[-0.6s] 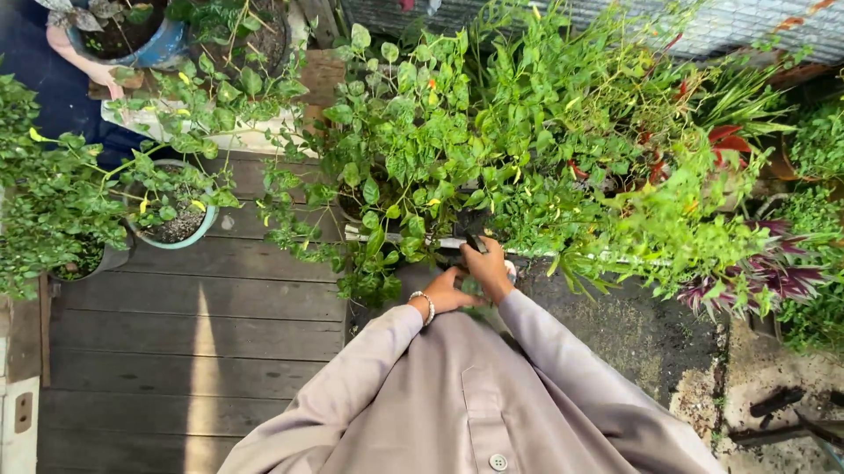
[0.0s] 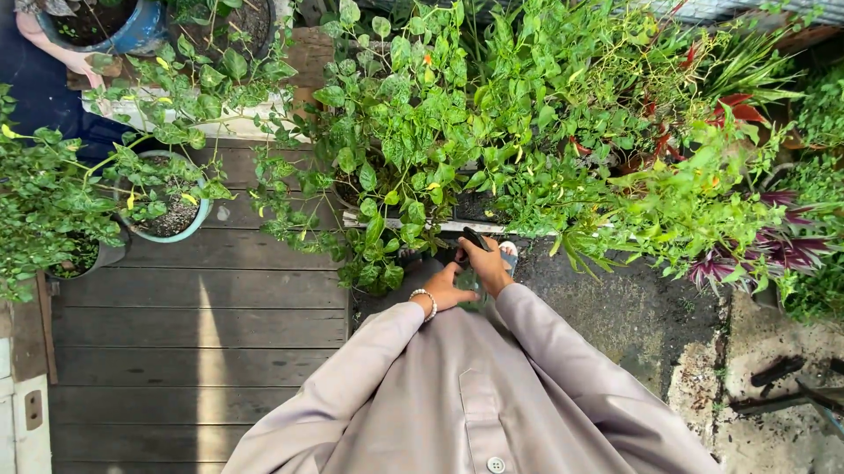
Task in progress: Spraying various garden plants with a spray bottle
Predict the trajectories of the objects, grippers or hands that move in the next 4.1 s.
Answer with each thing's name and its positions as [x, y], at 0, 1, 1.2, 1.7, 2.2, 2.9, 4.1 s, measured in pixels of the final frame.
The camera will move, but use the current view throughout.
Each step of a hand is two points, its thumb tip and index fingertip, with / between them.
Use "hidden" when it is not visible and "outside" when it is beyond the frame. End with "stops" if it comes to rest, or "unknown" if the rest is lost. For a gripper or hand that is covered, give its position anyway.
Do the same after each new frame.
green spray bottle with black nozzle: [470, 270] [476, 274] [481, 274] [481, 275] [484, 268] [466, 218] [429, 151]
left hand: [478, 298]/[462, 273] [475, 299]/[464, 274] [481, 299]/[470, 274] [479, 301]/[467, 277] [483, 296]/[470, 271] [476, 251]/[457, 217] [469, 181]/[435, 145]
right hand: [454, 240]/[457, 249] [484, 238]/[485, 246] [496, 240]/[493, 250] [494, 242]/[489, 252] [490, 229]/[488, 240] [468, 169]/[463, 181] [385, 110]/[394, 121]

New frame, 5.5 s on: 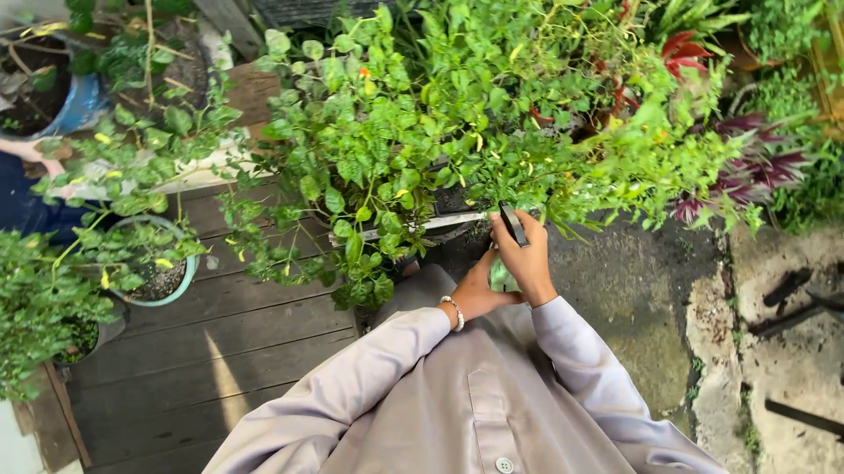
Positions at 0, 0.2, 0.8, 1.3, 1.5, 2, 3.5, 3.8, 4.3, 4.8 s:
green spray bottle with black nozzle: [505, 261] [533, 263] [651, 265] [701, 252] [703, 238] [731, 207] [777, 163] [774, 170] [771, 180] [782, 190]
left hand: [529, 297]/[512, 254] [554, 302]/[534, 261] [678, 301]/[647, 263] [725, 278]/[693, 243] [715, 271]/[689, 239] [748, 242]/[718, 213] [816, 189]/[768, 163] [817, 193]/[769, 172] [810, 203]/[763, 182] [820, 207]/[775, 192]
right hand: [495, 216]/[498, 231] [524, 218]/[525, 233] [637, 240]/[636, 237] [688, 220]/[685, 219] [698, 200]/[693, 207] [722, 171]/[720, 186] [756, 130]/[756, 142] [745, 141]/[746, 153] [745, 149]/[745, 162] [748, 163]/[759, 176]

